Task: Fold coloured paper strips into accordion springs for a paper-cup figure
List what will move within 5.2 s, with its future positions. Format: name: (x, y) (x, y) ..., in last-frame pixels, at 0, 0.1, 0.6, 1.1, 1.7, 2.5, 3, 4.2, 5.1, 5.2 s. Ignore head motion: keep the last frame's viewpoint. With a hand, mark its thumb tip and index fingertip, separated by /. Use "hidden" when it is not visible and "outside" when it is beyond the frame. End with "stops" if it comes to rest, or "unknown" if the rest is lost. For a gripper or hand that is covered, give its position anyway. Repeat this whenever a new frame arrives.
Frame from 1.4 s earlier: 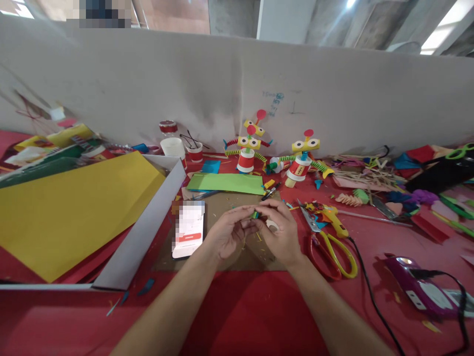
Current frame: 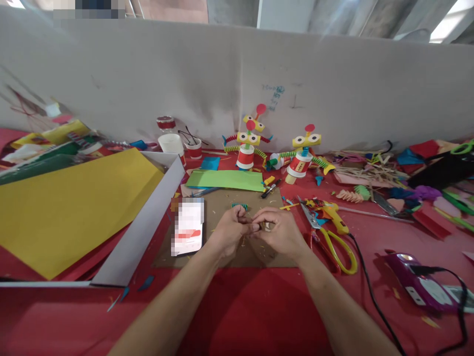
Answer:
green and blue paper spring: hidden hidden (259, 212) (249, 203) (237, 212) (241, 215) (255, 206) stops
left hand: (262, 227)/(242, 218) (263, 221)/(244, 215) (258, 217)/(255, 204) (249, 209)/(244, 199) (231, 215)/(235, 210) (236, 218)/(237, 214) (253, 213)/(249, 210) (257, 211)/(256, 199) (254, 206)/(253, 198) (254, 207)/(253, 198)
right hand: (252, 232)/(251, 228) (253, 227)/(252, 222) (256, 218)/(257, 209) (271, 202)/(266, 200) (257, 217)/(254, 213) (257, 220)/(255, 223) (256, 213)/(256, 200) (259, 208)/(257, 201) (268, 210)/(260, 201) (265, 214)/(257, 203)

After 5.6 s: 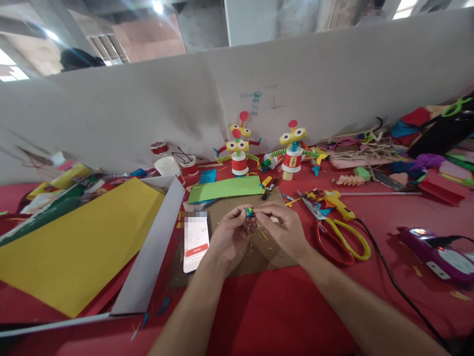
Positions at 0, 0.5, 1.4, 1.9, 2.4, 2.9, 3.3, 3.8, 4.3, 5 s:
green and blue paper spring: (249, 213) (252, 212) (255, 212) (253, 215) (254, 212) (253, 215) (262, 209) (254, 210) (254, 212) (254, 214)
left hand: (249, 211)/(250, 207) (248, 211)/(247, 207) (255, 217)/(249, 210) (254, 218)/(251, 213) (252, 215)/(252, 209) (254, 215)/(254, 214) (238, 215)/(238, 204) (251, 215)/(250, 207) (253, 211)/(255, 209) (255, 213)/(251, 214)
right hand: (259, 215)/(252, 212) (257, 214)/(253, 208) (257, 217)/(254, 207) (257, 218)/(250, 209) (255, 218)/(253, 207) (258, 214)/(251, 213) (264, 206)/(263, 210) (265, 202)/(259, 202) (258, 213)/(254, 207) (260, 212)/(252, 210)

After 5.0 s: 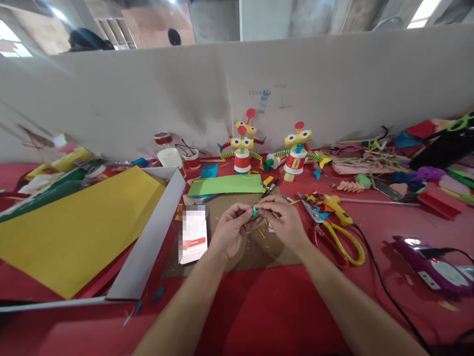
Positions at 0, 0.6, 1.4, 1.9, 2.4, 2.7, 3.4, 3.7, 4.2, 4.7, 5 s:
green and blue paper spring: (255, 212) (255, 205) (283, 194) (276, 194) (272, 196) (273, 193) (258, 200) (256, 202) (250, 199) (248, 199) (240, 195)
green and blue paper spring: hidden hidden (259, 208) (249, 202) (249, 200) (254, 205) (252, 206) (250, 206) (250, 205) (248, 204) (244, 200)
small tan card with a hole: (271, 227) (271, 227) (271, 227) (271, 227) (271, 227) (271, 227) (271, 227) (271, 227) (271, 227) (271, 227) (274, 215)
left hand: (255, 210)/(252, 211) (252, 208)/(252, 204) (266, 211)/(261, 203) (246, 205)/(245, 196) (242, 203)/(247, 197) (255, 211)/(254, 196) (257, 213)/(253, 204) (257, 209)/(253, 205) (250, 203)/(247, 202) (245, 202)/(243, 202) (237, 202)/(237, 201)
right hand: (260, 210)/(253, 208) (265, 206)/(261, 197) (289, 193)/(287, 184) (283, 195)/(282, 187) (279, 197)/(279, 189) (280, 195)/(283, 189) (264, 206)/(265, 198) (262, 207)/(262, 199) (259, 211)/(262, 195) (262, 210)/(261, 197) (249, 229)/(246, 213)

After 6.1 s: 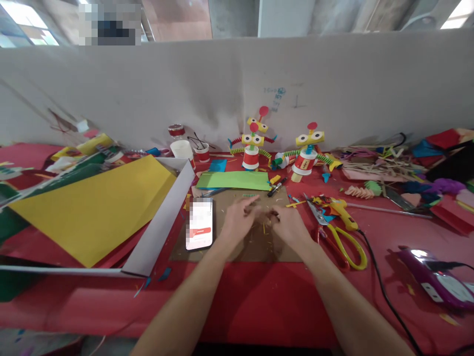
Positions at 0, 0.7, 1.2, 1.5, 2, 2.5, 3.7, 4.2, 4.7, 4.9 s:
green and blue paper spring: (240, 195) (246, 203) (246, 203) (246, 203) (246, 203) (247, 202) (249, 195) stops
green and blue paper spring: (239, 199) (242, 206) (242, 206) (242, 206) (242, 206) (243, 204) (248, 204) stops
small tan card with a hole: (260, 225) (224, 264) outside hidden hidden hidden hidden hidden hidden hidden
left hand: (258, 209)/(259, 198) (213, 273)/(229, 258) outside outside outside outside/(166, 338) (268, 274)/(273, 251) (248, 227)/(257, 220) (260, 227)/(265, 227) (245, 215)/(250, 214)
right hand: (274, 218)/(268, 216) (254, 232)/(251, 230) (276, 213)/(272, 213) (294, 218)/(290, 219) (282, 225)/(280, 226) (249, 209)/(247, 193) (280, 272)/(278, 273) (274, 207)/(273, 215) (275, 212)/(277, 214) (274, 218)/(272, 217)

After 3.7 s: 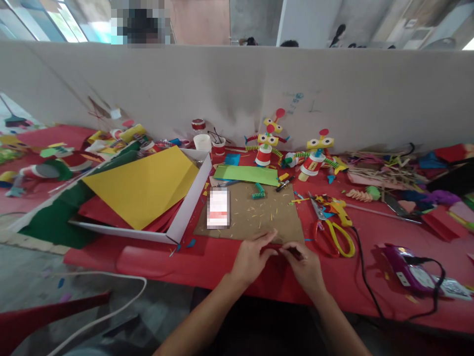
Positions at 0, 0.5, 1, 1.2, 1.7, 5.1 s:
left hand: (273, 249)/(278, 233) (258, 213)/(266, 209) (267, 215)/(272, 215) (256, 204)/(260, 204) (261, 215)/(264, 218) unknown
right hand: (282, 249)/(280, 250) (282, 199)/(280, 206) (282, 204)/(283, 206) (280, 209)/(278, 208) (280, 210)/(277, 211) unknown

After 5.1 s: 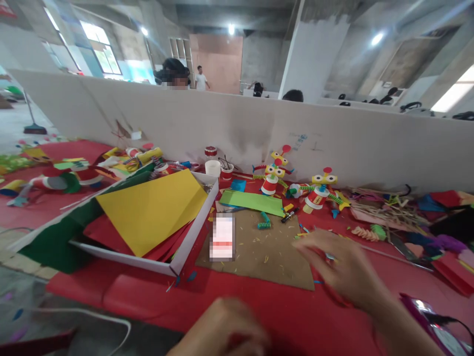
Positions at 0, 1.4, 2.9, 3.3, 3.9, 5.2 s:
light green paper strip: (252, 202) (277, 279) (254, 296) (260, 301) (257, 296) (258, 298)

